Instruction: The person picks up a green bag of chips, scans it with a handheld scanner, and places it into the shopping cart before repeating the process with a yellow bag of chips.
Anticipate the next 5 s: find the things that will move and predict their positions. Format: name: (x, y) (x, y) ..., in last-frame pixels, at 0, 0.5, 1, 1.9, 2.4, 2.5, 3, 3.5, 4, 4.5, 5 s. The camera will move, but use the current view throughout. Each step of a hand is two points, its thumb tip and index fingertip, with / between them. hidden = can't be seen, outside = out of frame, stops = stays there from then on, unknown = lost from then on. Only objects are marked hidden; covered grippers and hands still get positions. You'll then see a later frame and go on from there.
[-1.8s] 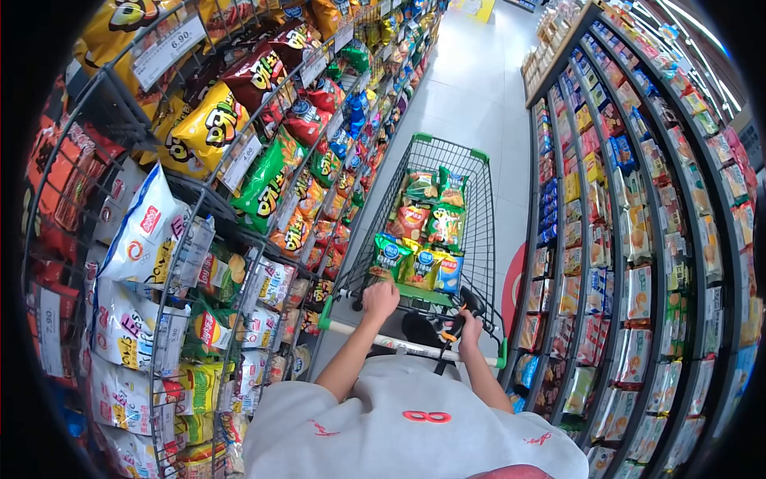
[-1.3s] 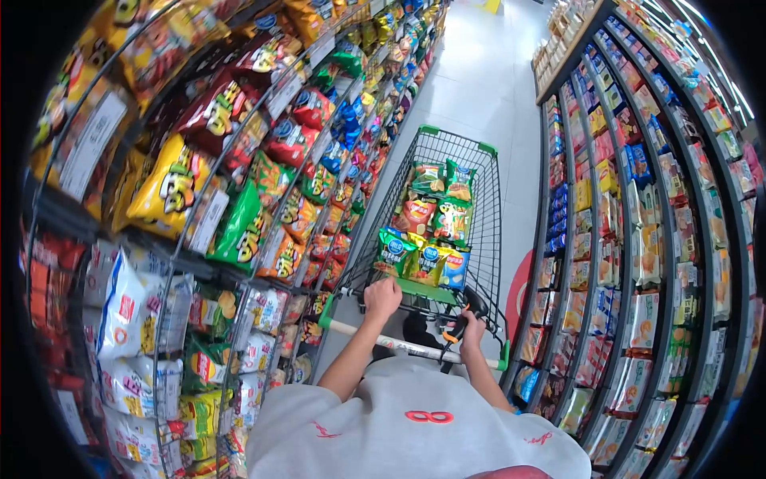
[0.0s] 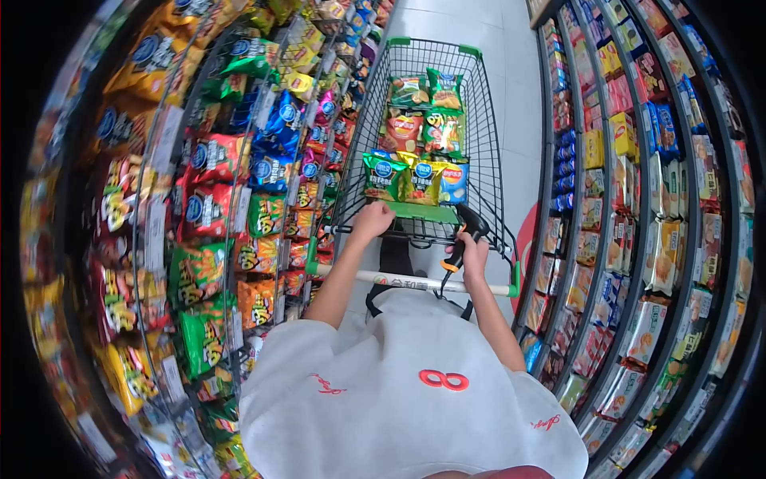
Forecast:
shopping cart with green trim: (421, 162) (414, 114) (424, 85) (441, 54) (445, 49) (444, 49) (430, 35) (430, 35) (426, 35) stops
black and orange handheld barcode scanner: (467, 230) (466, 194) (472, 157) (478, 105) (477, 95) (476, 94) (448, 48) (410, 52) (430, 60) (425, 67) (430, 70)
shiny green bag of chips: (383, 176) (384, 170) (385, 153) (414, 95) (355, 79) (348, 79) (333, 89) (317, 106) (300, 99) (286, 121) (271, 111)
left hand: (394, 212)/(387, 213) (404, 152)/(394, 131) (406, 128)/(397, 112) (404, 42)/(402, 38) (335, 13)/(346, 9) (332, 8)/(347, 2) (292, 24)/(308, 14) (260, 56)/(274, 45) (258, 59)/(252, 53) (263, 80)/(261, 69) (245, 84)/(241, 87)
right hand: (462, 234)/(459, 236) (462, 197)/(460, 202) (464, 158)/(462, 165) (474, 107)/(472, 113) (472, 95)/(470, 99) (470, 93)/(467, 99) (444, 59)/(435, 56) (410, 66)/(402, 64) (426, 69)/(421, 69) (422, 75)/(417, 76) (426, 77)/(421, 79)

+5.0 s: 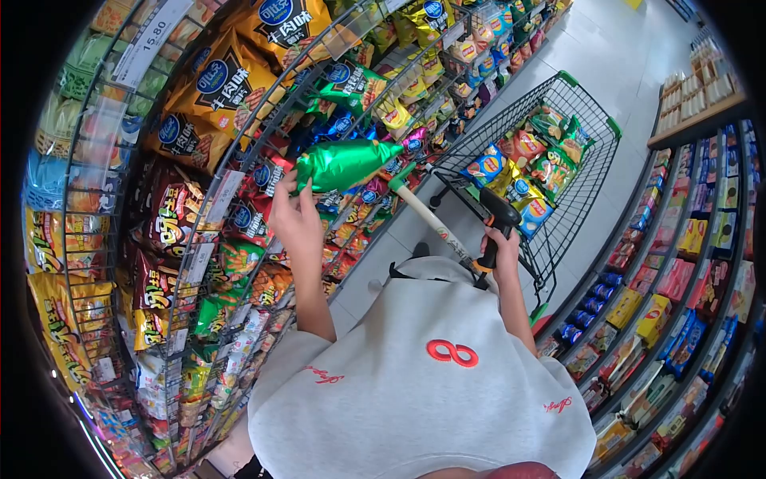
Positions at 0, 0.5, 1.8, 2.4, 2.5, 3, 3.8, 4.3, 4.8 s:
shopping cart with green trim: (523, 174) (523, 175) (521, 177) (516, 174) (515, 174) (514, 173) stops
black and orange handheld barcode scanner: (499, 219) (500, 223) (504, 224) (502, 225) (500, 225) (497, 224) (495, 228) (508, 267) (524, 281)
shiny green bag of chips: (343, 164) (311, 153) (315, 128) (322, 121) (320, 124) (319, 132) (304, 131) stops
left hand: (306, 184)/(301, 185) (313, 186)/(311, 181) (313, 109)/(295, 100) (325, 108)/(313, 95) (331, 116)/(322, 102) (321, 116)/(308, 110) (344, 96)/(330, 75) (372, 92)/(378, 71) (369, 96)/(370, 77)
right hand: (489, 228)/(487, 222) (491, 230)/(489, 225) (495, 233)/(494, 229) (492, 235)/(492, 232) (491, 234)/(491, 231) (486, 233)/(487, 231) (484, 237)/(485, 231) (497, 268)/(497, 267) (510, 283)/(510, 285)

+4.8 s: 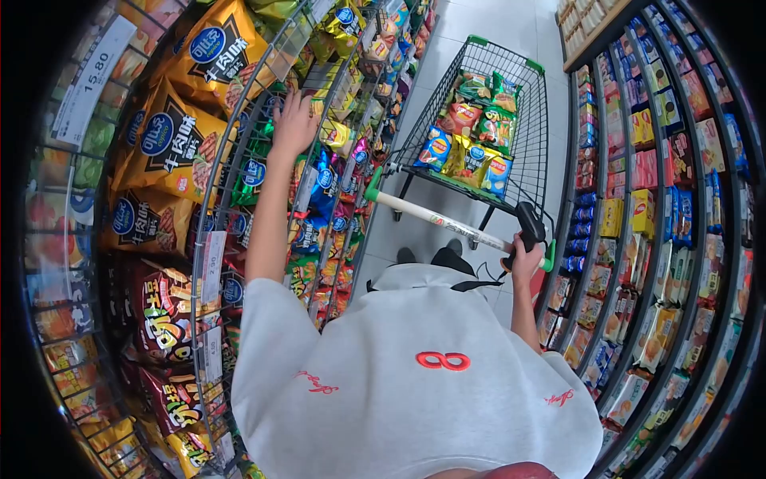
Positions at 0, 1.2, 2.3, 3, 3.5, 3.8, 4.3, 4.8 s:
shopping cart with green trim: (472, 144) (503, 88) (517, 32) outside outside outside outside outside
black and orange handheld barcode scanner: (528, 228) (554, 163) (559, 74) (546, 32) (545, 21) (545, 8) outside outside
left hand: (315, 116)/(309, 97) (446, 137)/(432, 140) (469, 55)/(459, 57) (466, 14)/(458, 18) outside/(466, 3) outside outside outside
right hand: (517, 235)/(517, 237) (546, 168)/(545, 171) (553, 76)/(553, 80) (541, 33)/(542, 38) (541, 23)/(542, 25) (541, 9)/(542, 11) outside/(546, 0) outside

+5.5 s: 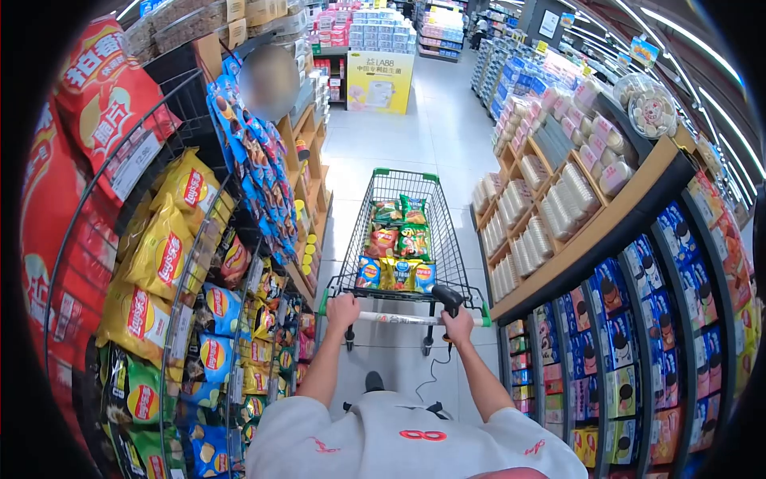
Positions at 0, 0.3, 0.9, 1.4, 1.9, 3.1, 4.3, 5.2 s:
shopping cart with green trim: (399, 251) (397, 238) (400, 250) (407, 295) (407, 340) (365, 457) outside outside
black and orange handheld barcode scanner: (448, 301) (445, 285) (441, 299) (447, 346) (451, 391) outside outside outside
left hand: (356, 299)/(351, 303) (357, 281)/(353, 286) (355, 293)/(352, 297) (356, 344)/(352, 348) (359, 398)/(354, 400) outside outside outside
right hand: (443, 312)/(449, 312) (440, 297)/(446, 297) (438, 311)/(446, 311) (445, 360)/(454, 357) (450, 405)/(457, 403) outside outside outside

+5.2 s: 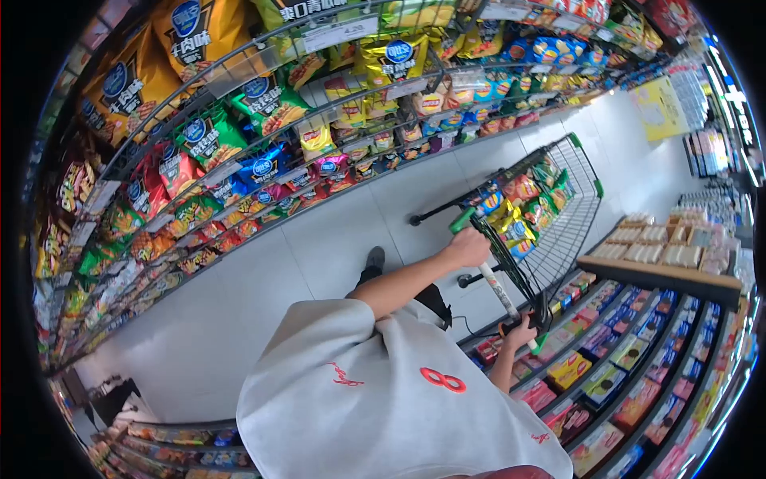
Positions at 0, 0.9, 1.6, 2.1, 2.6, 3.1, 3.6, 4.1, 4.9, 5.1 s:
shopping cart with green trim: (524, 218) (482, 280) (410, 309) (350, 300) (307, 305) (272, 334) (240, 369) (225, 380) (191, 367) (186, 364)
black and orange handheld barcode scanner: (537, 314) (444, 345) (364, 378) (330, 370) (296, 361) (265, 376) (233, 400) (206, 412) (173, 396) (170, 394)
left hand: (482, 253)/(475, 252) (382, 276)/(374, 267) (309, 304)/(308, 294) (283, 290)/(284, 280) (259, 278)/(260, 270) (228, 297)/(230, 293) (195, 333)/(196, 327) (177, 353)/(175, 348) (151, 342)/(150, 338) (149, 339)/(149, 335)
right hand: (525, 314)/(525, 314) (429, 349)/(436, 354) (348, 380)/(356, 386) (315, 369)/(322, 373) (282, 361)/(290, 365) (254, 376)/(261, 379) (226, 398)/(231, 402) (201, 413)/(204, 416) (169, 396)/(171, 399) (166, 393)/(168, 396)

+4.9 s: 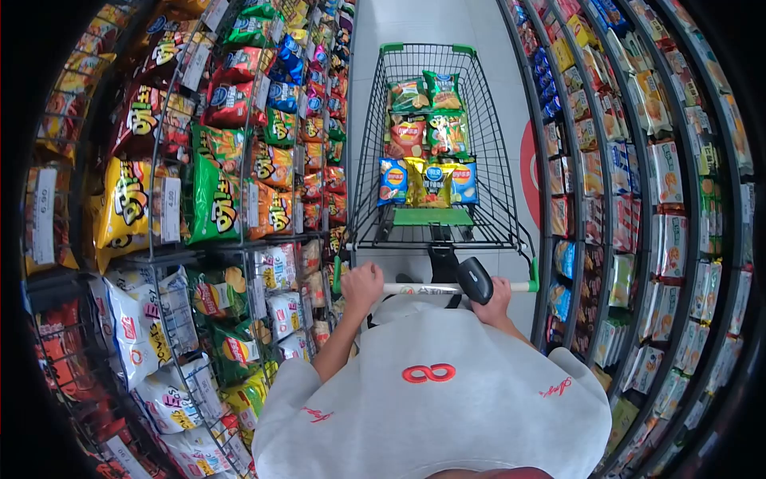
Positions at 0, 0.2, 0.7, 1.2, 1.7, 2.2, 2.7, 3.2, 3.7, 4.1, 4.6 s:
shopping cart with green trim: (429, 168) (424, 179) (419, 168) (427, 117) (433, 73) (431, 49) (414, 28) (400, 3) outside outside outside
black and orange handheld barcode scanner: (475, 281) (470, 290) (471, 282) (464, 211) (468, 132) (475, 99) (450, 72) (436, 37) (452, 13) (463, 2) outside
left hand: (377, 267)/(372, 272) (373, 274)/(368, 277) (370, 265)/(367, 267) (362, 194)/(359, 198) (367, 139)/(365, 143) (380, 112)/(375, 118) (361, 76)/(358, 81) (354, 36)/(352, 41) (370, 14)/(366, 15) (386, 2)/outside outside
right hand: (473, 295)/(478, 287) (467, 304)/(473, 297) (469, 300)/(476, 288) (464, 227)/(471, 222) (467, 147)/(476, 147) (475, 112)/(483, 113) (449, 84)/(457, 82) (432, 46)/(442, 48) (446, 19)/(453, 23) (456, 6)/(463, 13) outside

